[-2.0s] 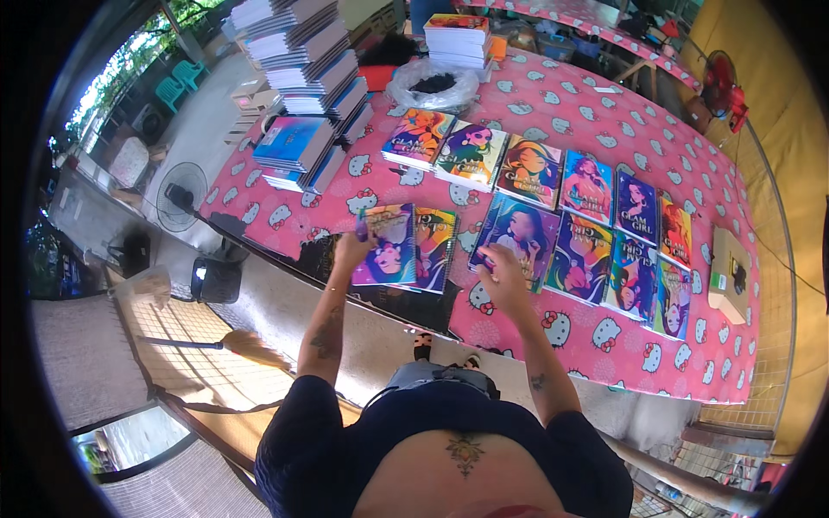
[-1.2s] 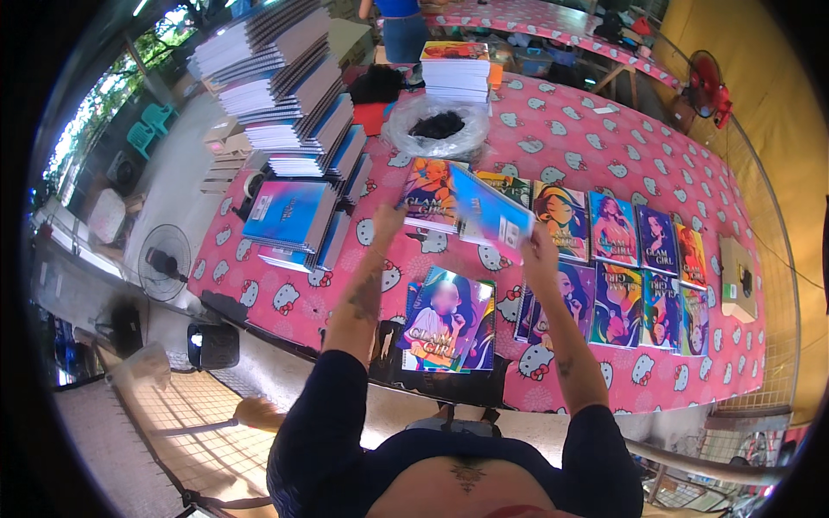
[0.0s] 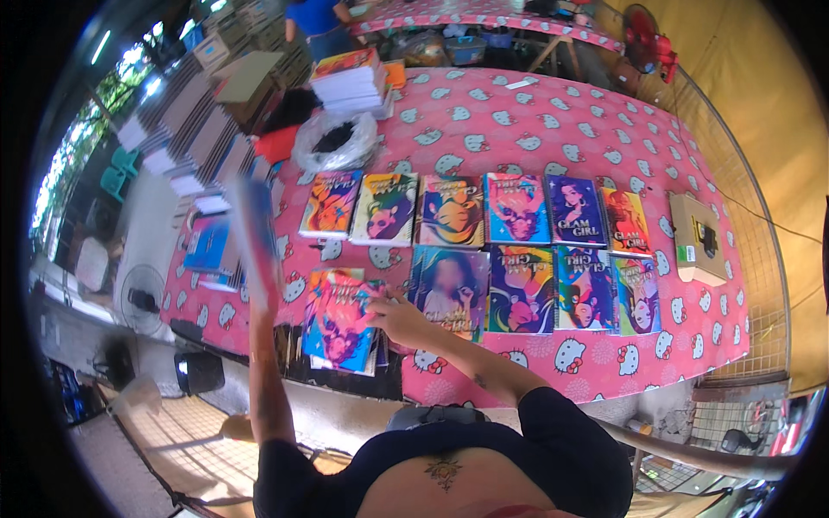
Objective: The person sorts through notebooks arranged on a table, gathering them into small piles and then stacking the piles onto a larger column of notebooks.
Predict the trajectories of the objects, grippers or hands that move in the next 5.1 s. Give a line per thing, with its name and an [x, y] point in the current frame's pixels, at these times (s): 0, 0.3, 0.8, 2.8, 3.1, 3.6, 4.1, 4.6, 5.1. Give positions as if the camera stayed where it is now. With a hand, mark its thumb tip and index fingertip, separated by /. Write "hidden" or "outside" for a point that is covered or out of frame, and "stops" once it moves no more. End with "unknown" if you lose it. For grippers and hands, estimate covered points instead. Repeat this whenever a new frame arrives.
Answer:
bundle of spiral notebooks: hidden hidden hidden [329, 332] [330, 333] [274, 366] [188, 237] [203, 237] [203, 237]
golden-haired girl notebook: [256, 240] [342, 304] [334, 312] hidden hidden hidden hidden hidden hidden
dark blue Glam Girl notebook: [575, 210] [578, 211] [488, 199] hidden hidden hidden hidden hidden hidden
left hand: [289, 270]/[275, 242] [351, 293]/[340, 272] [475, 210]/[465, 195] [318, 360]/[306, 318] [344, 367]/[307, 304] [226, 375]/[218, 362] [184, 279]/[177, 265] [193, 281]/[180, 258] [565, 340]/[584, 310]
right hand: [385, 317]/[373, 314] [540, 222]/[552, 207] [612, 216]/[620, 209] [341, 346]/[356, 309] [339, 348]/[356, 309] [305, 337]/[295, 348] [198, 222]/[209, 212] [280, 250]/[291, 232] [648, 303]/[664, 295]

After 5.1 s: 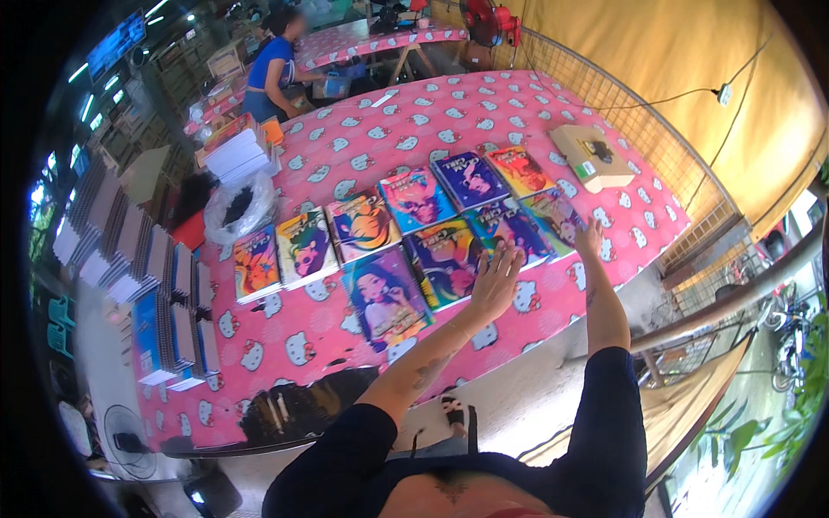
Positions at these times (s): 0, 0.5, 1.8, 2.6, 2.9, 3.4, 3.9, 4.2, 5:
blue-teal Glam Girl notebook: [510, 233] [380, 300] hidden hidden hidden hidden hidden hidden hidden
lilac-green Glam Girl notebook: [557, 220] [467, 244] hidden hidden hidden hidden hidden hidden hidden
purple Glam Girl notebook: [386, 295] [386, 295] [307, 365] hidden hidden hidden hidden hidden hidden
golden-haired girl notebook: hidden hidden [368, 221] [368, 221] [341, 220] [286, 360] [317, 321] [317, 321] hidden
pink and blue notebook: hidden hidden [418, 198] [418, 198] [426, 194] [328, 354] hidden hidden hidden
dark blue Glam Girl notebook: hidden hidden [465, 176] [465, 176] [465, 176] [465, 176] [479, 174] [426, 149] [289, 373]
red and yellow notebook: hidden hidden [514, 167] [514, 167] [514, 167] [514, 167] [528, 172] [507, 143] hidden
left hand: [518, 286]/[521, 251] [309, 277]/[314, 270] [293, 333]/[279, 317] [334, 266]/[322, 268] [323, 225]/[316, 222] [300, 307]/[295, 288] [483, 198]/[457, 193] [384, 169]/[382, 156] [280, 353]/[278, 343]
right hand: [578, 227]/[589, 214] [474, 288]/[485, 243] [332, 277]/[320, 254] [436, 210]/[448, 190] [449, 193]/[450, 175] [352, 357]/[342, 327] [549, 184]/[558, 172] [531, 165]/[529, 141] [310, 338]/[313, 331]

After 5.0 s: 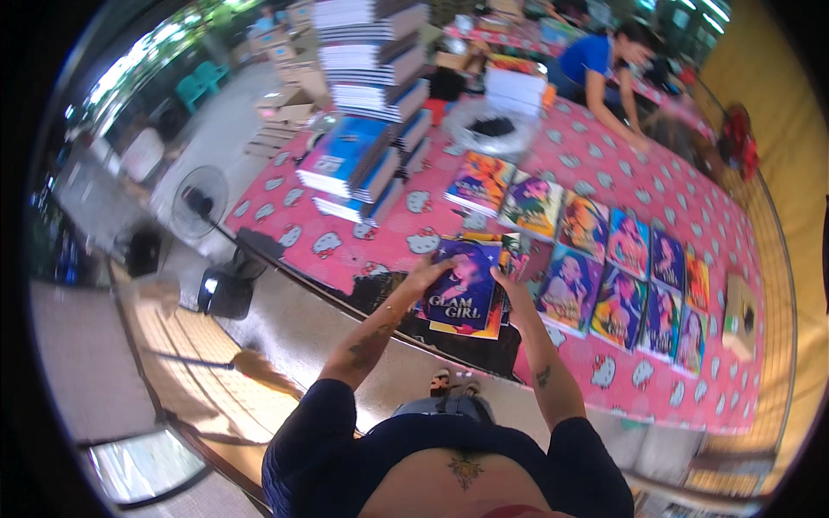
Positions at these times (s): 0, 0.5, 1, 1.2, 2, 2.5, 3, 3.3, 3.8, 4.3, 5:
bundle of spiral notebooks: [464, 287] [479, 290] [477, 291] [495, 295] [386, 282] [341, 133] [349, 136] stops
blue-teal Glam Girl notebook: hidden hidden hidden hidden hidden hidden hidden [659, 323] [657, 274] [468, 278] [484, 291]
lilac-green Glam Girl notebook: hidden hidden hidden hidden hidden hidden hidden [693, 344] [697, 350] [509, 302] [514, 299]
purple Glam Girl notebook: hidden hidden hidden hidden hidden hidden hidden [570, 292] [570, 292] [570, 292] [477, 218]
multicolored Glam Girl notebook: hidden hidden hidden hidden hidden hidden hidden hidden [643, 320] [643, 320] [564, 279]
left hand: [457, 261]/[453, 253] [466, 303]/[450, 258] [461, 308]/[446, 265] [495, 297]/[479, 233] [341, 252]/[351, 227] [309, 119]/[319, 123] [394, 195]/[387, 172] [617, 366]/[642, 339] [622, 264]/[626, 258] [460, 329]/[472, 296] [421, 267]/[422, 262]
right hand: [493, 272]/[493, 269] [485, 312]/[512, 274] [482, 309]/[506, 278] [485, 308]/[509, 277] [442, 245]/[408, 245] [380, 123]/[382, 132] [502, 232]/[525, 220] [670, 339]/[682, 336] [677, 357]/[686, 352] [515, 303]/[501, 292] [566, 310]/[569, 282]

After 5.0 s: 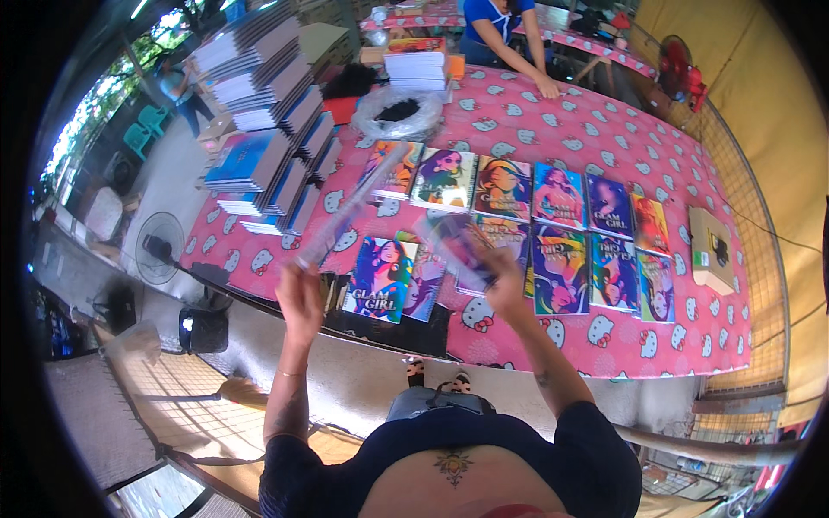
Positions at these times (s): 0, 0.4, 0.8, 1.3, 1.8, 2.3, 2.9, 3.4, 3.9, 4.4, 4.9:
bundle of spiral notebooks: hidden hidden hidden hidden hidden hidden hidden [388, 288] [376, 274] [382, 269] [394, 271]
purple Glam Girl notebook: [350, 210] [380, 280] [380, 280] hidden hidden hidden hidden hidden hidden hidden hidden
multicolored Glam Girl notebook: [460, 249] [418, 278] [418, 278] hidden hidden hidden hidden hidden hidden hidden hidden
orange Glam Girl notebook: [392, 168] [392, 168] [377, 165] [390, 274] hidden hidden hidden hidden hidden hidden hidden
yellow-green Glam Girl notebook: [444, 177] [444, 177] [413, 243] [433, 309] hidden hidden hidden hidden hidden hidden hidden
golden-haired girl notebook: hidden [508, 190] [508, 190] [508, 190] [393, 175] [400, 281] [400, 281] hidden hidden hidden hidden
pink and blue notebook: hidden [558, 195] [558, 195] [563, 197] [425, 288] [427, 300] [430, 314] hidden hidden hidden hidden
dark blue Glam Girl notebook: hidden [612, 208] [612, 208] [612, 208] [612, 208] [569, 197] [414, 188] [375, 285] hidden hidden hidden
red and yellow notebook: hidden hidden [651, 220] [651, 220] [651, 220] [651, 220] [537, 220] [425, 279] hidden hidden hidden
left hand: [311, 269]/[312, 265] [377, 245]/[383, 220] [352, 190]/[354, 177] [476, 208]/[467, 193] [368, 201]/[370, 179] [521, 207]/[506, 189] [396, 207]/[386, 181] [348, 272]/[345, 270] [346, 273]/[344, 242] [370, 280]/[357, 239] [376, 261]/[335, 209]
right hand: [484, 278]/[477, 250] [433, 214]/[427, 197] [461, 247]/[456, 238] [545, 213]/[554, 201] [447, 296]/[427, 287] [580, 203]/[587, 197] [547, 235]/[548, 231] [422, 288]/[435, 274] [399, 296]/[421, 263] [393, 284]/[422, 233] [398, 282]/[422, 248]

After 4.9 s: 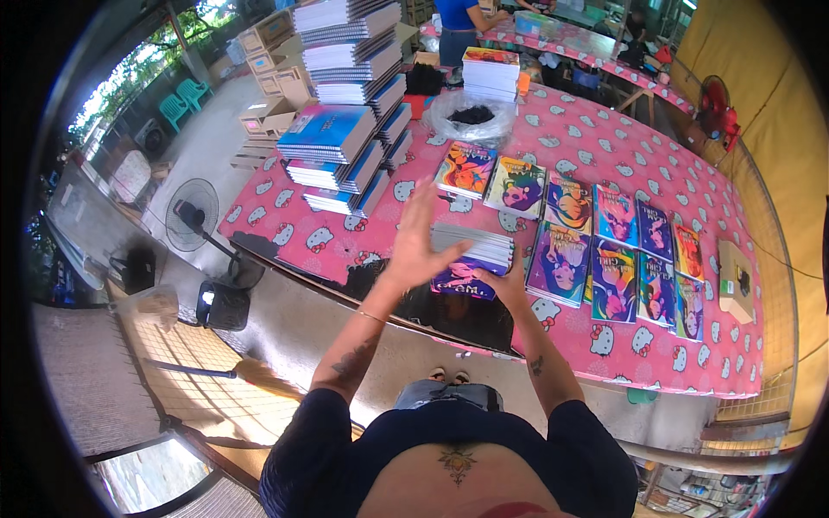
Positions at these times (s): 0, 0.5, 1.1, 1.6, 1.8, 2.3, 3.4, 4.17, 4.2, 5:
bundle of spiral notebooks: [471, 259] [449, 264] [308, 104] [307, 120] stops
blue-teal Glam Girl notebook: hidden hidden hidden hidden hidden hidden [653, 277] [493, 262] [481, 261] [490, 263]
lilac-green Glam Girl notebook: hidden hidden hidden hidden hidden hidden [678, 294] [531, 265] [513, 267] hidden
purple Glam Girl notebook: hidden hidden hidden hidden hidden hidden [587, 257] [587, 257] [587, 257] [529, 173]
multicolored Glam Girl notebook: hidden hidden hidden hidden hidden hidden [631, 274] [631, 274] [631, 274] [556, 237]
left hand: [467, 244]/[433, 188] [426, 279]/[427, 238] [275, 144]/[279, 118] [288, 105]/[282, 74] [280, 24]/[292, 35] [290, 23]/[311, 25] [638, 326]/[655, 305] [518, 220]/[505, 210] [514, 225]/[501, 216] [456, 179]/[451, 166]
right hand: [475, 270]/[499, 241] [490, 276]/[490, 253] [333, 90]/[337, 91] [400, 31]/[410, 45] [399, 5]/[407, 17] [371, 7]/[374, 16] [680, 301]/[689, 300] [528, 299]/[537, 267] [510, 296]/[520, 266] [539, 300]/[545, 280]

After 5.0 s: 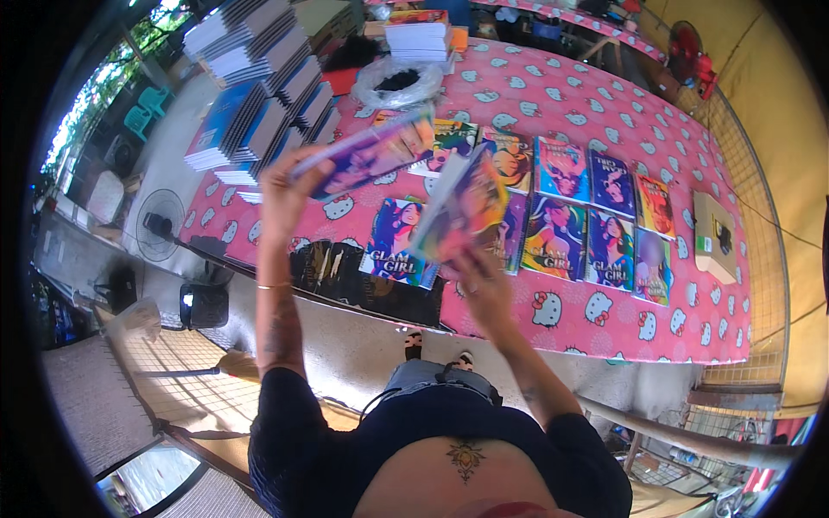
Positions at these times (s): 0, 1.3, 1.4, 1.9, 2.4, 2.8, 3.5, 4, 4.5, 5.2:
golden-haired girl notebook: [508, 158] [508, 158] [508, 158] [385, 91] [393, 231] [393, 231] hidden hidden hidden hidden
pink and blue notebook: [562, 168] [560, 172] [550, 164] [490, 174] hidden hidden hidden hidden hidden hidden
dark blue Glam Girl notebook: hidden [609, 181] [609, 181] [609, 181] [609, 181] [600, 175] [368, 239] [378, 223] hidden hidden
red and yellow notebook: hidden [652, 199] [652, 199] [652, 199] [652, 199] [646, 198] [417, 242] [420, 217] hidden hidden
left hand: [330, 166]/[328, 153] [439, 188]/[426, 191] [466, 165]/[449, 163] [338, 74]/[337, 68] [523, 180]/[516, 162] [589, 184]/[573, 174] [401, 205]/[405, 181] [366, 227]/[364, 213] [369, 256]/[358, 211] [400, 260]/[387, 191]
right hand: [459, 275]/[461, 254] [563, 186]/[580, 175] [552, 185]/[575, 171] [498, 214]/[514, 189] [604, 225]/[622, 215] [664, 224]/[673, 210] [415, 271]/[431, 249] [405, 239]/[419, 224] [403, 254]/[434, 204] [398, 253]/[421, 219]

